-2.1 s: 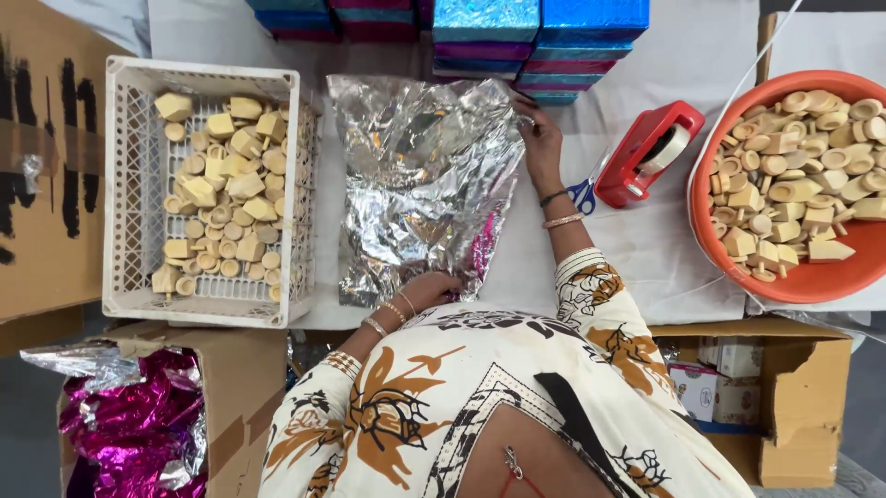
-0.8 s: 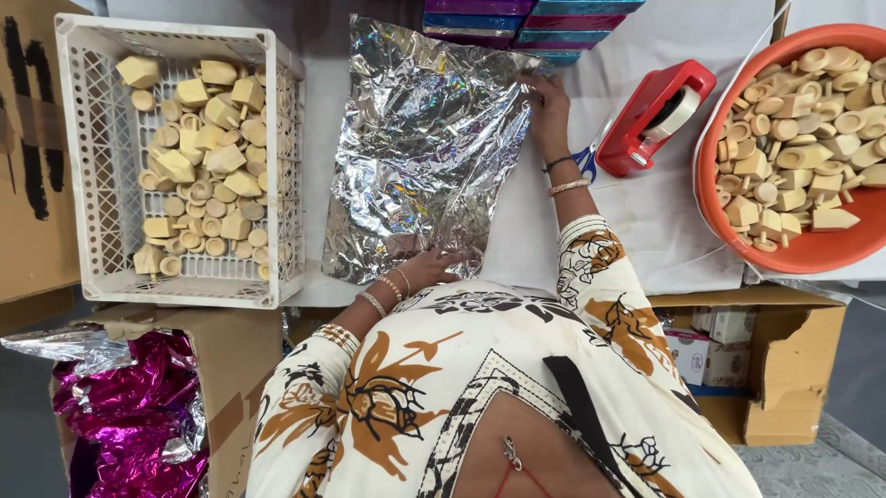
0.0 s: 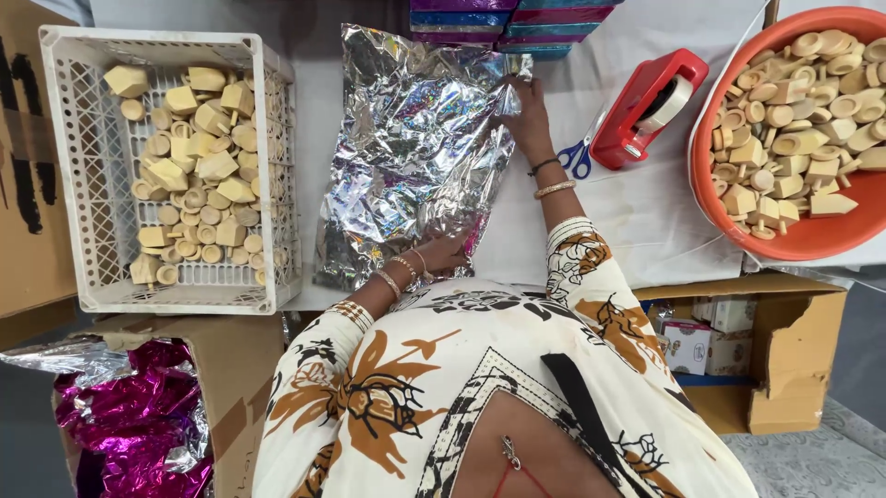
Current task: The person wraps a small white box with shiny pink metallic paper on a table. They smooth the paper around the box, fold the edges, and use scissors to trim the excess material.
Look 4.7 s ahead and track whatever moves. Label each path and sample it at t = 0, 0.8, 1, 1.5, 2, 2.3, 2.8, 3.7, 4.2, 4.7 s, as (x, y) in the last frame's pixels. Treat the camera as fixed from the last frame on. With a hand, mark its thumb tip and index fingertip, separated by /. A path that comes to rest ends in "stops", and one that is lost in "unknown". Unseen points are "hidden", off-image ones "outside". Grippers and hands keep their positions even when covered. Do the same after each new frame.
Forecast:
pink and silver metallic wrapping sheet: (418, 155) (421, 161) (418, 160) (417, 162) (423, 154) (423, 154) (418, 151) (375, 84) (371, 109) (383, 170)
left hand: (467, 263)/(472, 224) (470, 263)/(479, 221) (467, 262)/(474, 221) (450, 227)/(452, 217) (367, 170)/(334, 154) (361, 165)/(331, 156) (334, 155)/(326, 163) (254, 161)/(245, 135) (251, 186)/(253, 173) (294, 229)/(295, 223)
right hand: (495, 119)/(505, 79) (486, 190)/(511, 156) (482, 193)/(502, 162) (477, 194)/(472, 185) (479, 191)/(474, 183) (481, 191)/(477, 181) (504, 181)/(502, 171) (497, 144)/(495, 114) (502, 143)/(496, 122) (516, 202)/(509, 193)

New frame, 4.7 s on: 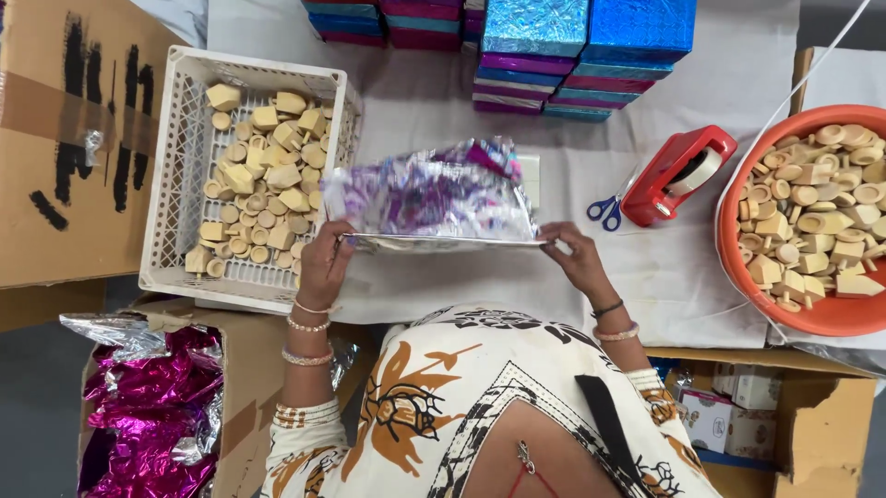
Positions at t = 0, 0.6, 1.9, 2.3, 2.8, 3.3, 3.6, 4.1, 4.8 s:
pink and silver metallic wrapping sheet: (432, 201) (462, 207) (418, 133) (405, 61) (390, 133) (430, 134) (456, 161) (513, 110) (480, 191)
left hand: (349, 238)/(350, 233) (395, 156)/(392, 151) (328, 204)/(334, 197) (320, 159)/(319, 152) (325, 223)/(325, 223) (356, 222)/(352, 223) (367, 211)/(364, 208) (405, 165)/(393, 148) (387, 184)/(408, 183)
right hand: (546, 247)/(540, 237) (558, 187)/(551, 184) (570, 152)/(571, 157) (532, 121)/(520, 114) (511, 157)/(504, 152) (545, 172)/(533, 169) (558, 224)/(556, 223) (623, 205)/(617, 204) (576, 245)/(552, 239)

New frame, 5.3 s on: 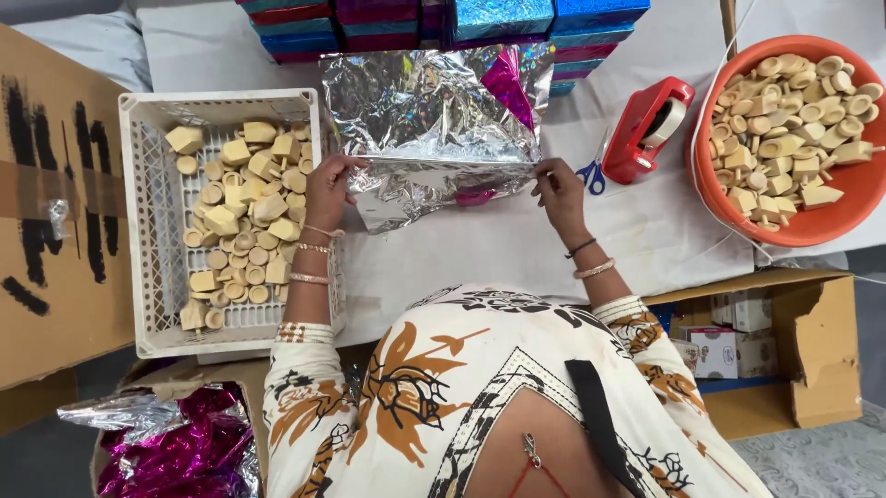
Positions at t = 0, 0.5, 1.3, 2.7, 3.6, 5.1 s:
pink and silver metallic wrapping sheet: (436, 136) (434, 137) (424, 175) (448, 241) (432, 204) (429, 157)
left hand: (347, 171)/(365, 164) (352, 193)/(354, 186) (352, 218)/(342, 211) (372, 204)/(367, 196) (352, 213)/(355, 199) (358, 226)/(364, 214)
right hand: (540, 180)/(534, 169) (549, 179)/(555, 170) (539, 198)/(542, 197) (515, 197)/(518, 194) (546, 179)/(553, 169) (531, 182)/(526, 175)

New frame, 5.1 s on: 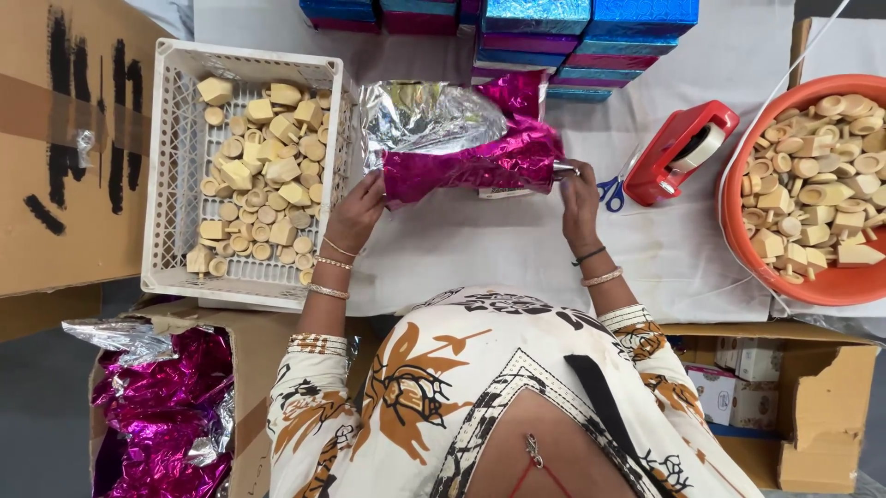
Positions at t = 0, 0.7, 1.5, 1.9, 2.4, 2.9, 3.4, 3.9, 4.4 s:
pink and silver metallic wrapping sheet: (460, 141) (457, 136) (416, 137) (401, 135) (394, 134) (417, 161) (434, 248) (449, 203) (453, 216)
left hand: (378, 200)/(386, 189) (379, 193)/(383, 182) (354, 199)/(351, 188) (343, 211)/(341, 187) (349, 228)/(342, 234) (356, 221)/(338, 203) (384, 262)/(374, 220) (393, 203)/(407, 167) (393, 210)/(421, 199)
right hand: (559, 181)/(556, 173) (538, 172)/(547, 153) (506, 163)/(507, 140) (498, 136)/(497, 121) (532, 160)/(523, 147) (530, 192)/(519, 171) (527, 255)/(520, 240) (537, 204)/(530, 193) (530, 201)/(532, 189)

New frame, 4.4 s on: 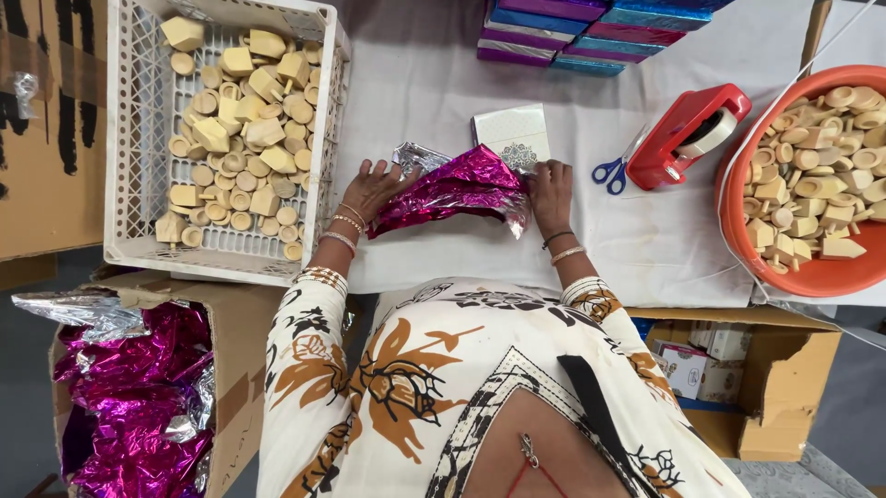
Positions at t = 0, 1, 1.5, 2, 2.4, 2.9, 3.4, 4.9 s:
pink and silver metallic wrapping sheet: (450, 188) (443, 198) (441, 196) (447, 200) (445, 201) (444, 201) (445, 213) (441, 201)
left hand: (384, 175)/(416, 167) (380, 189)/(406, 177) (469, 206)/(473, 172) (476, 217)/(469, 171) (476, 221)/(472, 173) (475, 220)/(470, 174) (415, 220)/(389, 187) (470, 212)/(464, 170)
right hand: (533, 178)/(536, 166) (505, 221)/(485, 182) (510, 217)/(487, 181) (526, 229)/(531, 230) (508, 246)/(513, 241) (494, 216)/(499, 186) (504, 221)/(508, 180) (521, 204)/(537, 176)

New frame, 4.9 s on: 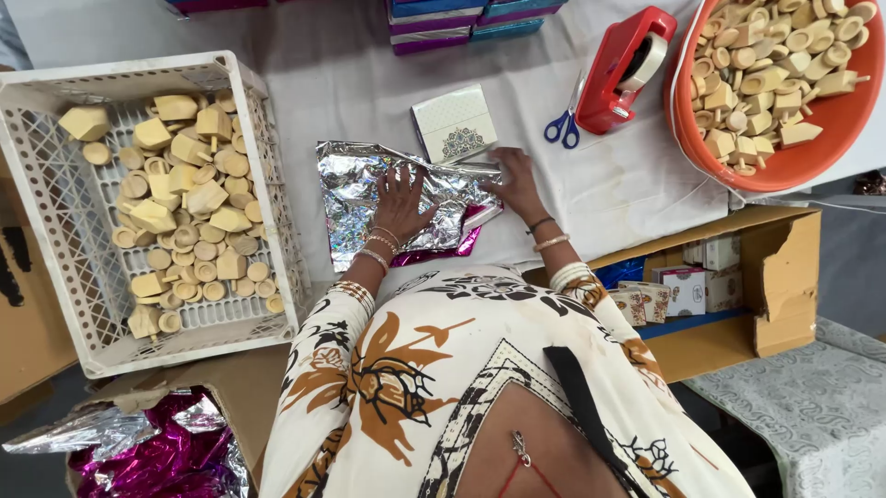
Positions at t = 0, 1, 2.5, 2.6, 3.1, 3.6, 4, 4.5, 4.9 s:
pink and silver metallic wrapping sheet: (404, 205) (391, 193) (404, 189) (411, 189) (414, 193) (421, 198) (415, 194) (418, 186) (416, 184)
small white patterned box: (454, 125) (455, 118) (474, 185) (494, 189) (507, 200) stops
left hand: (437, 206)/(418, 167) (433, 204)/(422, 169) (438, 202)/(426, 169) (436, 205)/(441, 153) (414, 177)/(412, 152) (369, 156)/(353, 133) (351, 156)/(337, 144) (334, 138)/(330, 138) (327, 136)/(321, 132)
right hand: (483, 185)/(490, 154) (465, 121)/(490, 91) (486, 173)/(490, 157) (505, 178)/(505, 171) (488, 156)/(494, 129) (479, 148)/(484, 137) (485, 147)/(488, 137) (487, 129)/(489, 119) (491, 120)/(493, 112)

